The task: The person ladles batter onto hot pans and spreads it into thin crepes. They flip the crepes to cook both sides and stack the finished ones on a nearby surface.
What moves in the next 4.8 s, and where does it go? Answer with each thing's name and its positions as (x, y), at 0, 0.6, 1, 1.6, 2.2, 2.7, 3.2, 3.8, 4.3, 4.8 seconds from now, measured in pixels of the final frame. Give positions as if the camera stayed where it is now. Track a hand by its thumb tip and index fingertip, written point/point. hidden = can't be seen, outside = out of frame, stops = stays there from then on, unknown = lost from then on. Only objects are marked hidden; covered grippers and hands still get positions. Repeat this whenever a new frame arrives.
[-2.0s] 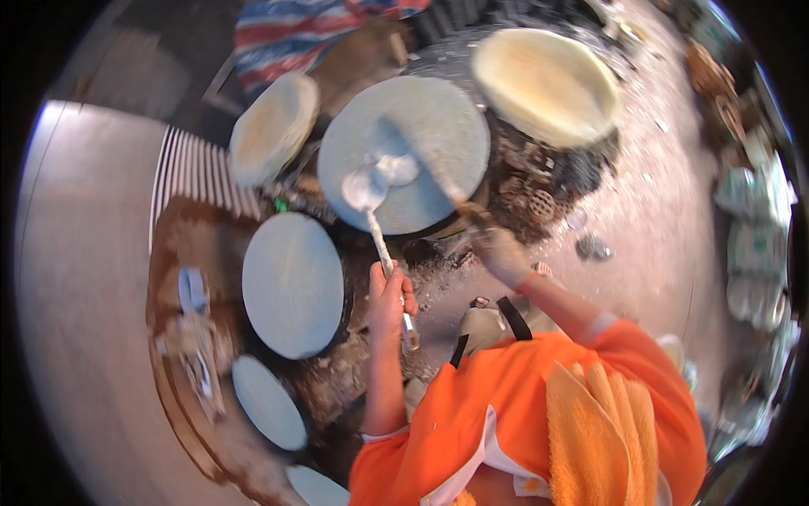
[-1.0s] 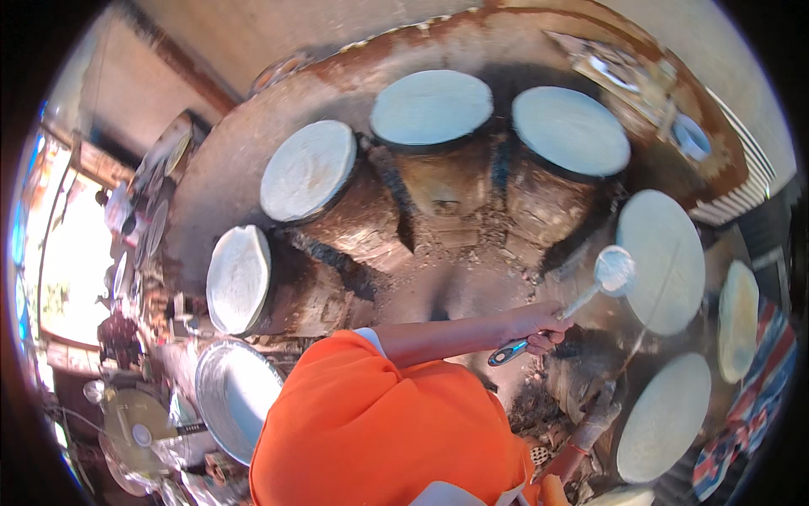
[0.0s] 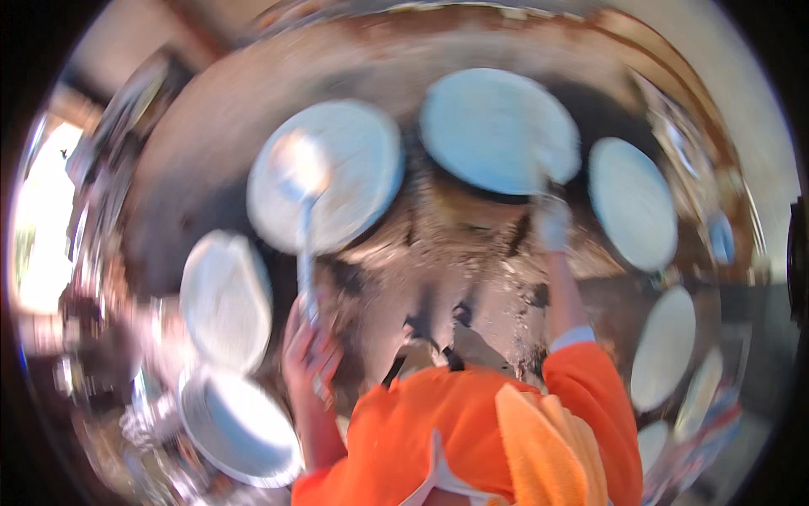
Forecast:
metal ladle: (306, 240) (231, 343) (172, 375) (178, 387) (202, 332) (177, 247) (185, 252) (345, 260) (566, 405) (450, 395)
long spreader blade with wooden handle: (541, 171) (235, 371) (188, 408) (199, 410) (210, 357) (175, 293) (181, 294) (319, 280) (544, 413) (434, 400)
large thin crepe: (225, 301) (225, 301) (221, 310) (175, 330) (303, 175) (309, 170) (249, 162) (624, 449) outside outside
left hand: (306, 318)/(318, 292) (262, 366)/(258, 355) (196, 412)/(192, 388) (198, 408)/(193, 390) (213, 359)/(216, 341) (189, 310)/(194, 278) (193, 309)/(199, 286) (326, 279)/(345, 274) (536, 432)/(543, 419) (447, 425)/(451, 407)
right hand: (541, 196)/(540, 201) (286, 316)/(284, 293) (256, 286)/(275, 279) (240, 296)/(230, 274) (394, 158)/(405, 144) (398, 150)/(410, 148) (355, 174)/(365, 161) (611, 497)/(614, 496) (529, 503)/(532, 503) (579, 450)/(584, 442)

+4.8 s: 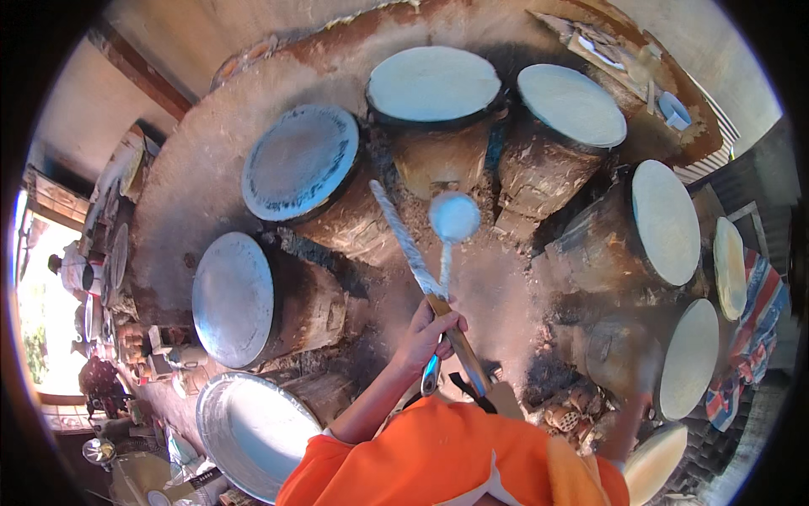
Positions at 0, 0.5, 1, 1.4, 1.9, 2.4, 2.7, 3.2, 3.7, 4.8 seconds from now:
metal ladle: (444, 278) (251, 365) (287, 458) (275, 438) outside (221, 501) (195, 499) (169, 340) (229, 287) (208, 315)
long spreader blade with wooden handle: (430, 288) (243, 288) (279, 417) (272, 407) (143, 460) (190, 448) (157, 467) (221, 279) (248, 258) (229, 276)
left hand: (453, 313)/(452, 298) (269, 379)/(268, 369) (291, 456)/(294, 455) (283, 441)/(284, 438) outside outside/(222, 495) outside/(200, 497) (185, 353)/(184, 346) (245, 317)/(230, 296) (229, 331)/(212, 320)
right hand: (625, 337)/(627, 328) (309, 333)/(307, 327) (300, 412)/(305, 416) (291, 391)/(277, 393) (158, 427)/(147, 426) (206, 428)/(197, 424) (182, 450)/(167, 447) (274, 284)/(254, 285) (274, 273)/(269, 257) (252, 284)/(251, 276)

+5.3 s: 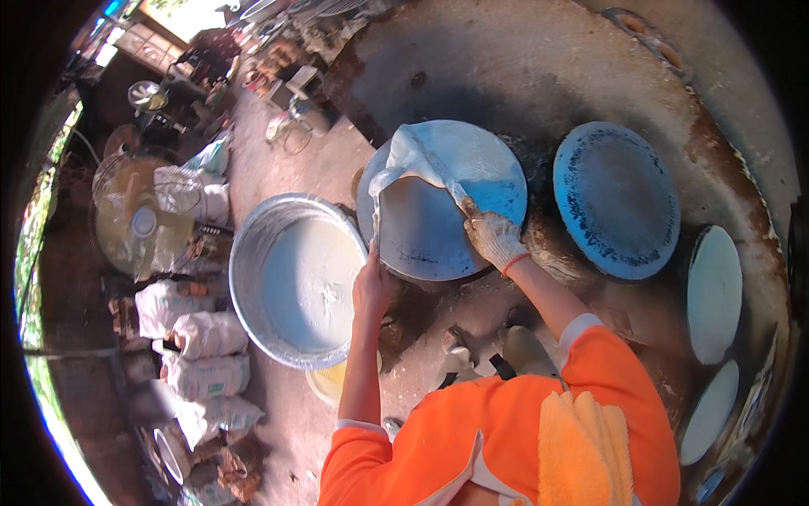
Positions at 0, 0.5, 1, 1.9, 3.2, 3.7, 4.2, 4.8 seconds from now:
metal ladle: (377, 228) (376, 168) (351, 271) (282, 272) (322, 327) (364, 310) (390, 297) (386, 274)
long spreader blade with wooden handle: (449, 183) (438, 192) (437, 203) (395, 270) (484, 249) (501, 233) (494, 235) (529, 209)
left hand: (384, 268)/(375, 242) (385, 202)/(375, 185) (359, 310)/(349, 284) (303, 323)/(294, 295) (346, 371)/(334, 341) (386, 361)/(374, 326) (409, 352)/(399, 312) (389, 321)/(391, 289)
right hand: (472, 226)/(468, 203) (475, 221)/(470, 206) (469, 240)/(470, 235) (405, 320)/(402, 311) (504, 298)/(501, 315) (526, 275)/(538, 288) (535, 276)/(537, 284) (536, 268)/(541, 269)

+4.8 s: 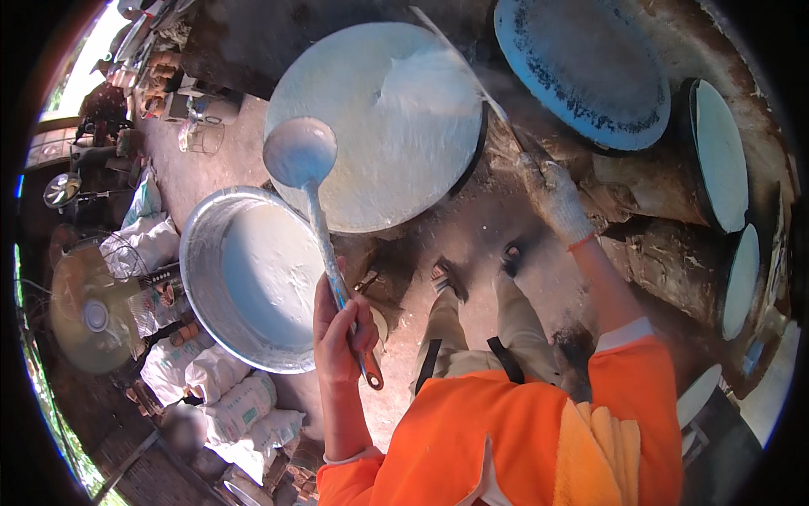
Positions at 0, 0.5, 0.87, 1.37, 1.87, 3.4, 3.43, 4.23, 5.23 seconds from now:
metal ladle: (325, 247) (314, 109) (344, 211) (387, 240) (702, 39) (555, 20) (557, 21) (517, 29) (496, 119)
long spreader blade with wooden handle: (484, 95) (439, 132) (430, 132) (489, 97) (615, 97) (585, 39) (590, 43) (604, 35) (586, 53)
left hand: (354, 306)/(341, 261) (314, 118)/(326, 110) (354, 232)/(357, 223) (342, 290)/(424, 246) (691, 32)/(711, 61) (535, 43)/(558, 38) (536, 49)/(560, 43) (525, 63)/(529, 53) (502, 186)/(492, 155)
right hand: (519, 165)/(523, 166) (493, 184)/(502, 189) (479, 204)/(469, 208) (505, 182)/(502, 195) (602, 168)/(592, 170) (604, 99)/(598, 109) (615, 104)/(608, 112) (629, 91)/(626, 105) (628, 120)/(613, 112)

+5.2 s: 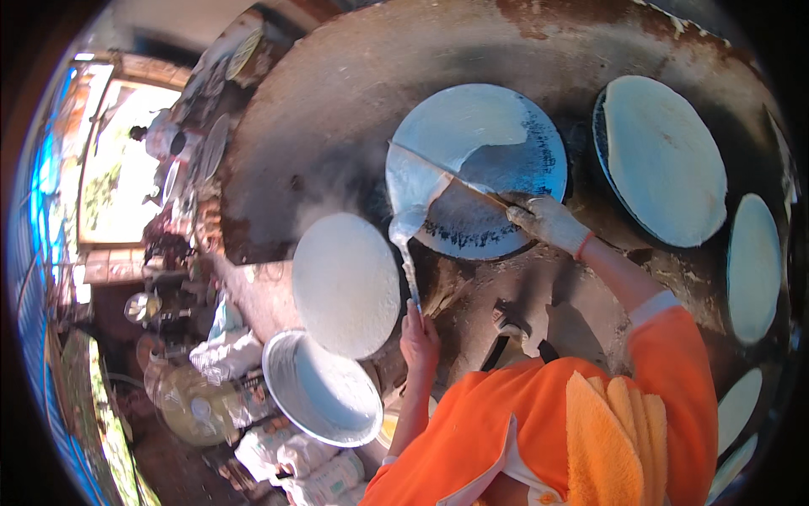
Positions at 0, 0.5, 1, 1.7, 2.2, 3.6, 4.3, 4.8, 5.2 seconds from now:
metal ladle: (410, 272) (402, 314) (327, 327) (351, 350) (380, 326) (471, 254) (419, 267) (438, 268) (428, 183)
long spreader blade with wooden handle: (458, 178) (473, 226) (411, 238) (442, 259) (496, 264) (530, 133) (557, 180) (548, 162) (508, 213)
left hand: (426, 317)/(411, 300) (418, 372)/(413, 353) (356, 367)/(348, 346) (380, 388)/(370, 366) (408, 359)/(398, 337) (490, 311)/(483, 279) (424, 298)/(432, 280) (444, 303)/(452, 285) (434, 191)/(438, 194)
right hand: (513, 218)/(510, 209) (520, 277)/(512, 267) (433, 285)/(432, 291) (467, 306)/(466, 309) (518, 301)/(514, 296) (563, 181)/(572, 179) (560, 237)/(563, 223) (552, 228)/(557, 236) (564, 258)/(559, 240)

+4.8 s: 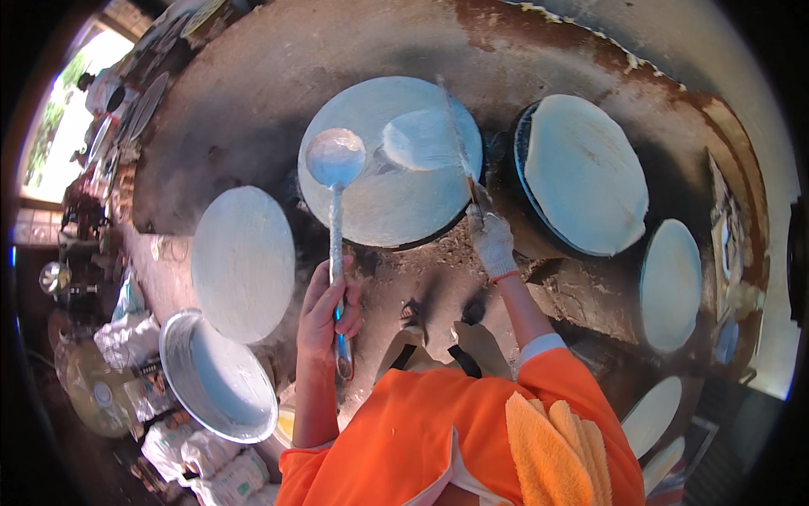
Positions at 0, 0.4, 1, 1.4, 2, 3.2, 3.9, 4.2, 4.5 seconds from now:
metal ladle: (336, 240) (339, 157) (356, 251) (202, 376) (170, 398) (484, 177) (580, 235) (643, 263) (649, 271)
long spreader blade with wooden handle: (464, 158) (416, 201) (408, 231) (430, 208) (401, 210) (473, 211) (561, 275) (624, 290) (631, 300)
large thin crepe: (585, 175) (585, 175) (585, 175) (585, 175) (585, 175) (642, 142) (668, 282) (671, 292) (656, 270)
left hand: (339, 278)/(349, 260) (343, 165)/(347, 169) (355, 266)/(357, 271) (217, 406)/(222, 384) (202, 390)/(194, 384) (488, 234)/(478, 203) (568, 294)/(561, 259) (622, 311)/(623, 282) (631, 317)/(630, 284)
right hand: (459, 222)/(463, 231) (469, 250)/(465, 233) (421, 268)/(416, 263) (451, 267)/(461, 271) (431, 252)/(425, 222) (695, 197)/(696, 177) (652, 339)/(653, 330) (653, 349)/(660, 336) (646, 324)/(652, 315)

